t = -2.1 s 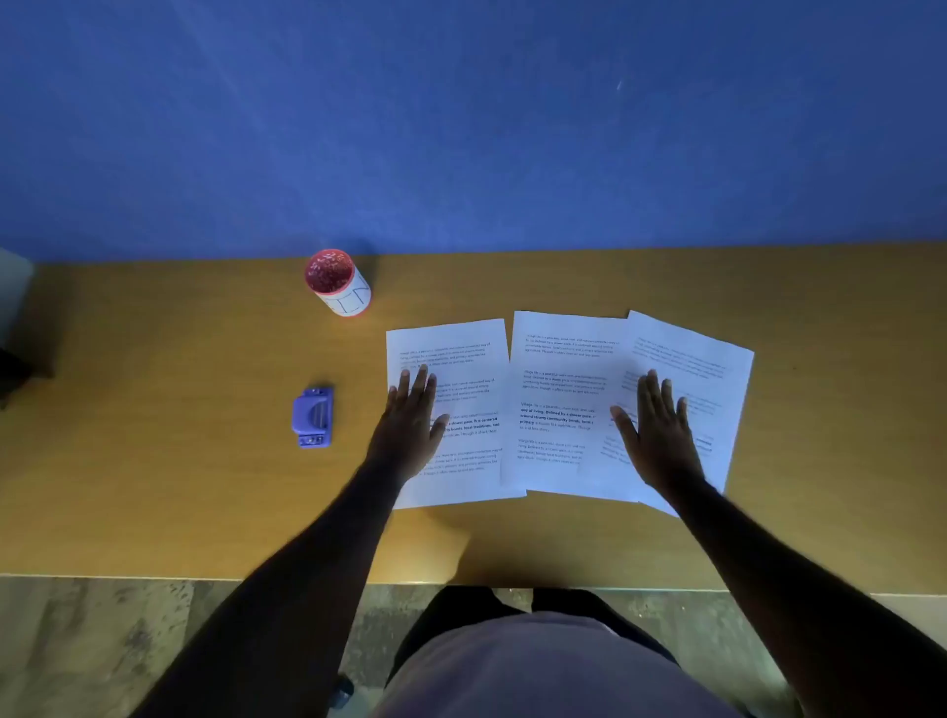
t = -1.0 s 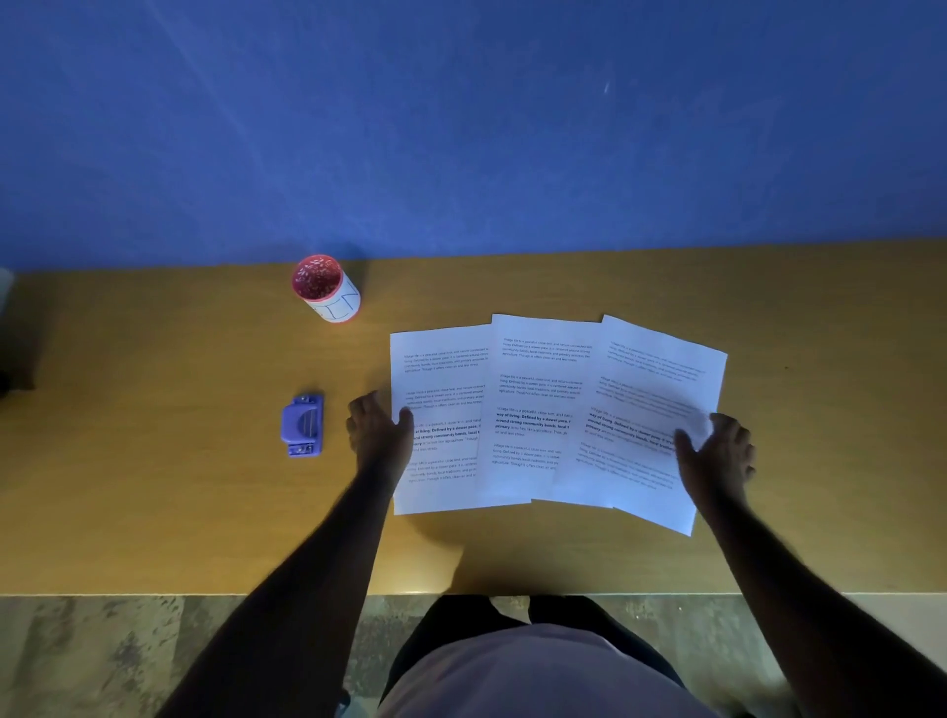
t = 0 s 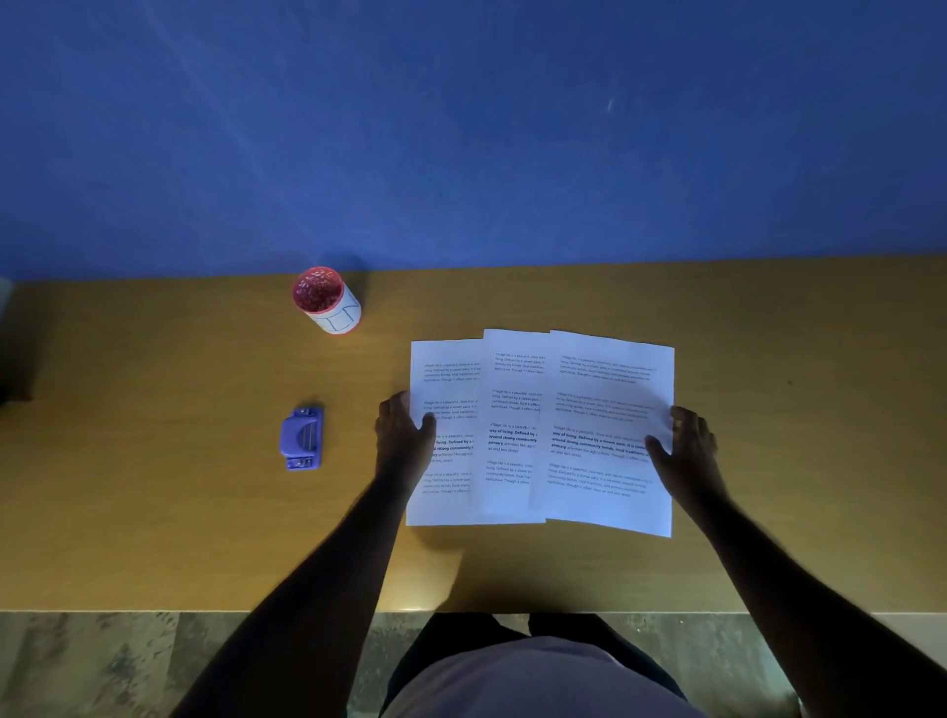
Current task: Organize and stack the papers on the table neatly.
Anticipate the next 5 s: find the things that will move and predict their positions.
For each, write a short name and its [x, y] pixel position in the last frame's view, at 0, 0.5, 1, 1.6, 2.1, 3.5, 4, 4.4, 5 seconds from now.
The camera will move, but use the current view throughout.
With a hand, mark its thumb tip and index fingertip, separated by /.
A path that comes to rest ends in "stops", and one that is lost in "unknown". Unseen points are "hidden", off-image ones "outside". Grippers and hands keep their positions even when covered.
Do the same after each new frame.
stack of white printed papers: [540, 431] [533, 432] [533, 433] [535, 433] [536, 442] [545, 357] [544, 356] [539, 362] [522, 320]
left hand: [429, 416]/[409, 395] [442, 415]/[427, 394] [466, 419]/[449, 398] [476, 422]/[452, 409] [501, 434]/[503, 432] [499, 366]/[504, 353] [491, 359]/[497, 343] [488, 372]/[490, 360] [469, 328]/[465, 302]
right hand: [652, 447]/[672, 420] [625, 439]/[638, 410] [595, 439]/[609, 407] [585, 451]/[596, 417] [580, 452]/[590, 417] [584, 362]/[588, 346] [586, 360]/[596, 342] [582, 373]/[594, 351] [601, 369]/[619, 357]

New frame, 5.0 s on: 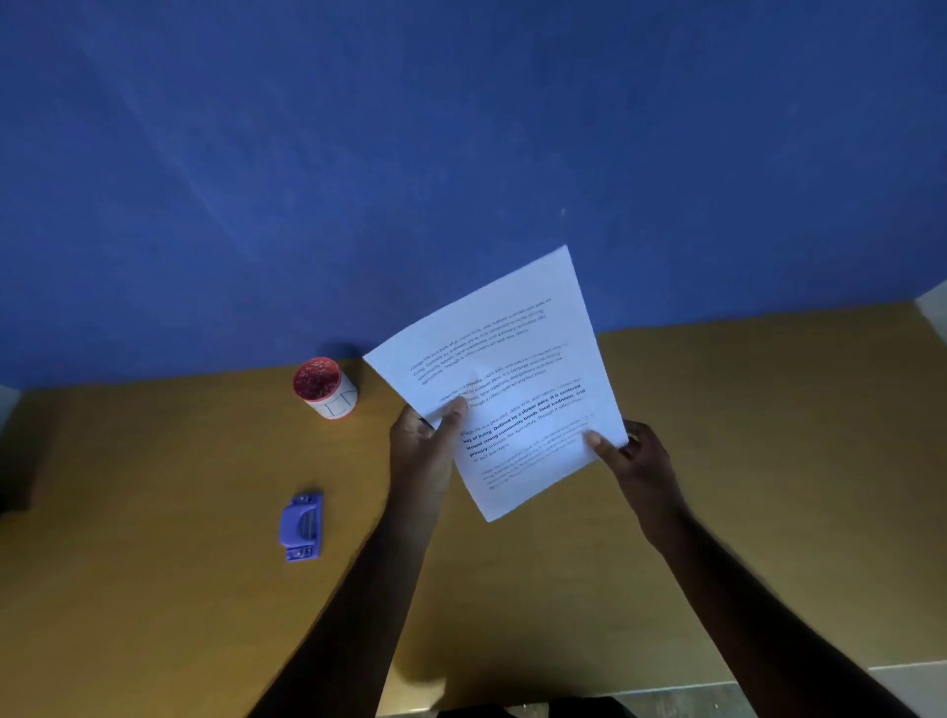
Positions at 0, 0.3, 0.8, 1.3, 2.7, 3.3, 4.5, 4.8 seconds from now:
stack of white printed papers: [507, 394] [517, 378] [530, 414] [532, 419] [526, 440] [543, 409] [537, 410] [529, 438]
left hand: [460, 405]/[454, 382] [470, 407]/[462, 382] [426, 421]/[420, 404] [465, 441]/[464, 435] [447, 462]/[440, 438] [500, 449]/[492, 403] [488, 437]/[492, 427] [486, 447]/[488, 432]
right hand: [585, 433]/[600, 421] [576, 435]/[573, 400] [600, 443]/[604, 420] [594, 439]/[598, 425] [586, 446]/[585, 440] [584, 402]/[574, 398] [569, 414]/[567, 398] [562, 431]/[564, 413]

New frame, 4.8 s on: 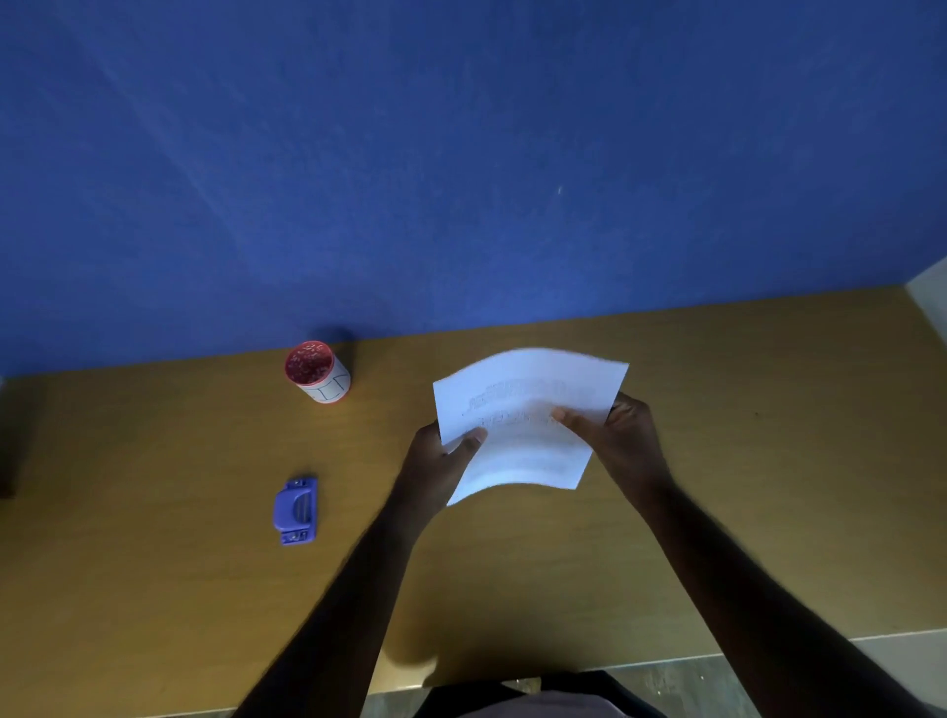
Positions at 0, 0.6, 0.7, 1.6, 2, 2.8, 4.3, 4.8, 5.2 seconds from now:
stack of white printed papers: [525, 420] [526, 422] [523, 424] [517, 402] [517, 389] [520, 381] [519, 420] [517, 425] [509, 427]
left hand: [483, 429]/[485, 415] [478, 434]/[486, 417] [476, 435]/[484, 421] [476, 418]/[474, 389] [471, 405]/[466, 370] [411, 395]/[401, 371] [450, 448]/[454, 434] [448, 445]/[453, 440] [447, 429]/[446, 415]
right hand: [559, 413]/[561, 396] [553, 426]/[558, 406] [554, 428]/[558, 411] [567, 419]/[591, 385] [574, 421]/[619, 393] [618, 411]/[624, 413] [578, 440]/[584, 424] [580, 432]/[588, 418] [587, 417]/[614, 379]

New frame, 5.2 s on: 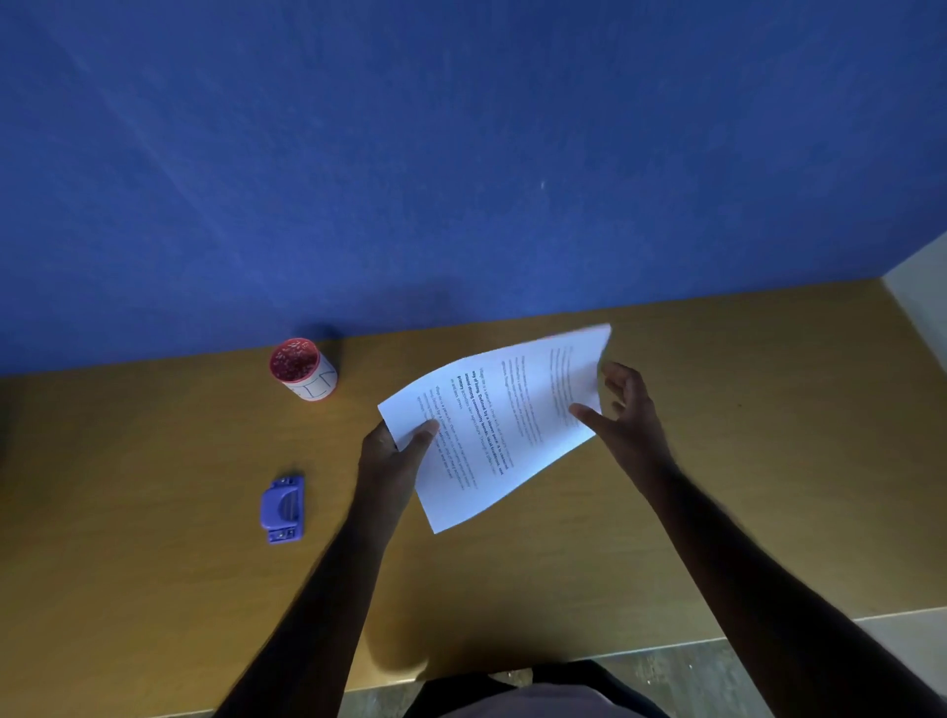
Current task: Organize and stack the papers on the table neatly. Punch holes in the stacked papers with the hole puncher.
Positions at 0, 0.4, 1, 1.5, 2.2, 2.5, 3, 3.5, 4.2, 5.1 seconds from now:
stack of white printed papers: [496, 420] [488, 383] [503, 417] [500, 464] [478, 488] [491, 488] [527, 492] [528, 489] [501, 484] [495, 482]
purple hole puncher: [283, 509] [283, 509] [283, 509] [283, 509] [282, 510] [311, 500] [399, 490] [431, 488] stops
left hand: [433, 423]/[432, 409] [429, 417]/[420, 391] [431, 462]/[424, 440] [328, 489]/[332, 478] [265, 501]/[272, 485] [294, 488]/[301, 471] [386, 476]/[388, 462] [420, 473]/[421, 461] [419, 467]/[424, 458] [407, 447]/[413, 447]
right hand: [573, 410]/[599, 372] [554, 418]/[588, 405] [551, 428]/[549, 413] [539, 464]/[540, 454] [517, 484]/[514, 472] [532, 482]/[530, 470] [569, 482]/[566, 473] [567, 477]/[563, 471] [540, 473]/[536, 469] [533, 471]/[530, 463]

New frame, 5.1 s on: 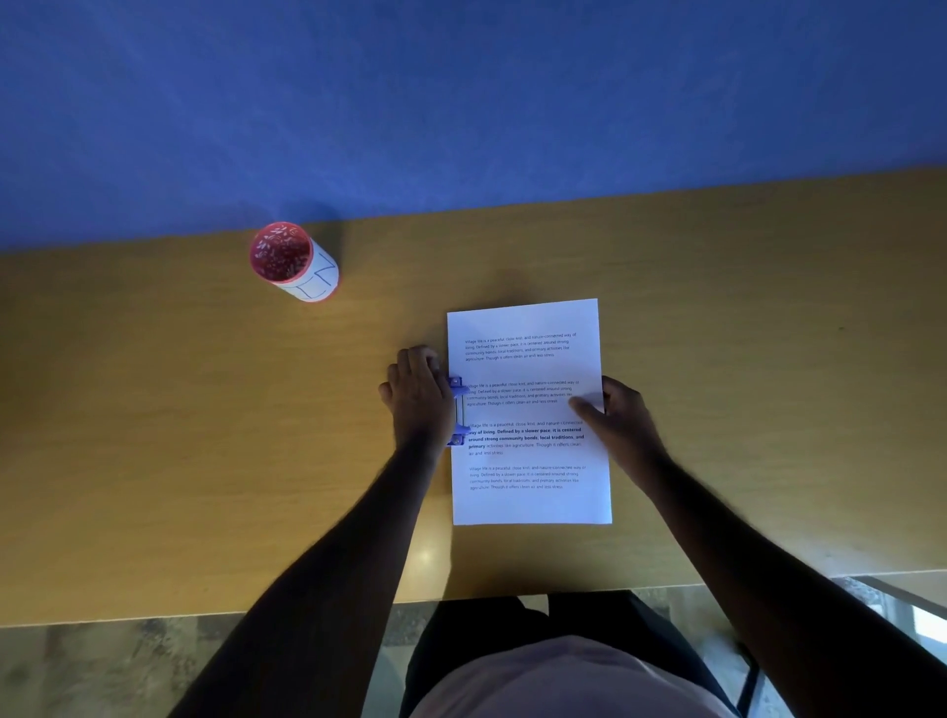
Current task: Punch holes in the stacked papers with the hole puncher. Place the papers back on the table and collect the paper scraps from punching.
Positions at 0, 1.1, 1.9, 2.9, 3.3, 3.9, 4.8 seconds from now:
stack of white printed papers: [528, 410] [528, 411] [532, 414] [573, 416] [576, 420] [571, 424] [578, 399]
purple hole puncher: [454, 410] [454, 411] [453, 410] [343, 413] [300, 415] [260, 424] [260, 423]
right hand: [575, 402]/[571, 390] [575, 402]/[573, 393] [578, 402]/[575, 396] [620, 406]/[618, 395] [620, 411]/[618, 398] [610, 415]/[608, 404] [631, 403]/[633, 385]

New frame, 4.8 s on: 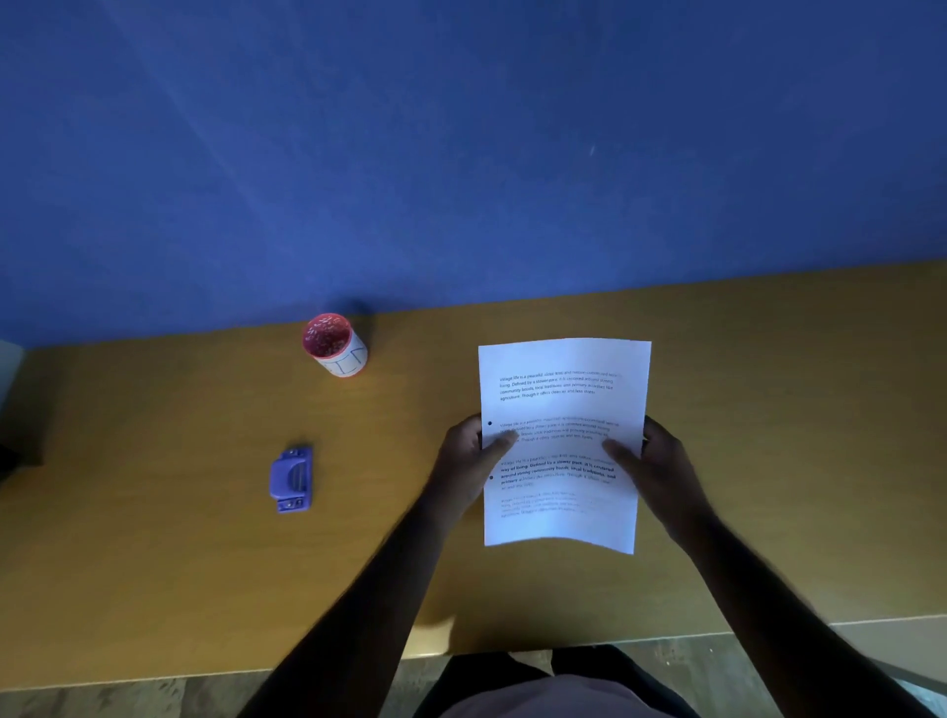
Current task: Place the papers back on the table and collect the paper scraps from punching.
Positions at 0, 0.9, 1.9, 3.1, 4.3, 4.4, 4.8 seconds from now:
stack of white printed papers: [562, 440] [610, 397] [611, 415] [654, 369] [646, 361] stops
left hand: [514, 432]/[515, 428] [550, 405]/[557, 390] [559, 418]/[563, 404] [605, 377]/[602, 357] [535, 413]/[530, 394] [512, 430]/[509, 408] [443, 476]/[446, 456]
right hand: [606, 443]/[606, 428] [655, 414]/[656, 397] [662, 438]/[670, 418] [700, 379]/[707, 365] [650, 394]/[653, 388] [633, 400]/[635, 397] [572, 425]/[570, 425]

